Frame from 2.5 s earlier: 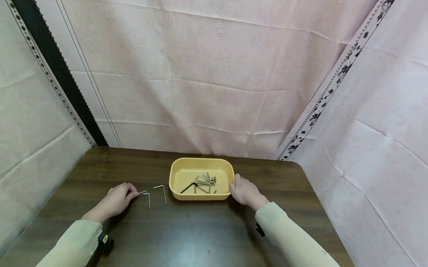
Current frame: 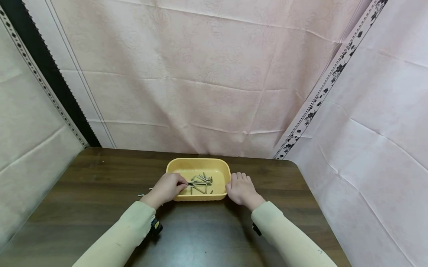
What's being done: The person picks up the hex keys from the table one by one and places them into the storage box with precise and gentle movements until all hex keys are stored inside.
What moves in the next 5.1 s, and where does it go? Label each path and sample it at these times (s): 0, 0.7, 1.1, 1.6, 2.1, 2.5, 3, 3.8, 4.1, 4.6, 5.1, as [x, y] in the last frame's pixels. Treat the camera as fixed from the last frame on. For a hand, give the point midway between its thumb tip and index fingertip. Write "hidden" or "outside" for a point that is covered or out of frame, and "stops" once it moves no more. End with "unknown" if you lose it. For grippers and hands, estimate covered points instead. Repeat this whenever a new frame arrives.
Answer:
small silver hex key: [189, 183] [189, 184] [186, 192] stops
medium silver hex key: [141, 195] [141, 195] [141, 195] [141, 195] [141, 195] [144, 204] [144, 206] [149, 200] [152, 188] [168, 176] [188, 172]
left hand: [186, 186] [186, 185] [178, 181] [147, 189] [145, 193] [145, 197] [144, 203] [141, 201] [146, 189] [162, 177] [182, 171]

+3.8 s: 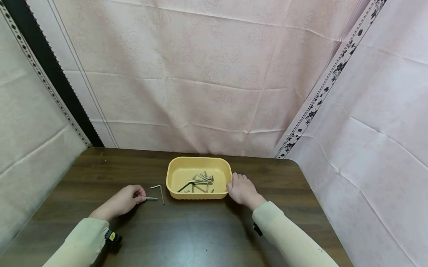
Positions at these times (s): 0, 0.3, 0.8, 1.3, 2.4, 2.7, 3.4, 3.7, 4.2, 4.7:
medium silver hex key: [150, 198] [153, 186] [168, 174] [188, 170] [182, 181] stops
long silver hex key: [161, 192] [161, 192] [161, 192] [161, 192] [161, 192] [161, 192] [155, 193] [153, 194] [151, 199] [146, 187]
left hand: [142, 199] [147, 188] [163, 176] [183, 170] [183, 174] [167, 176] [160, 188] [159, 191] [150, 197] [143, 188]

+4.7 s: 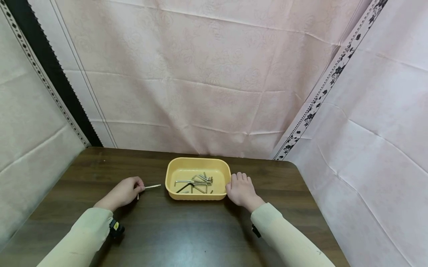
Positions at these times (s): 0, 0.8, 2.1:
long silver hex key: [149, 187] [171, 169] [188, 187]
left hand: [142, 189] [163, 171] [187, 178]

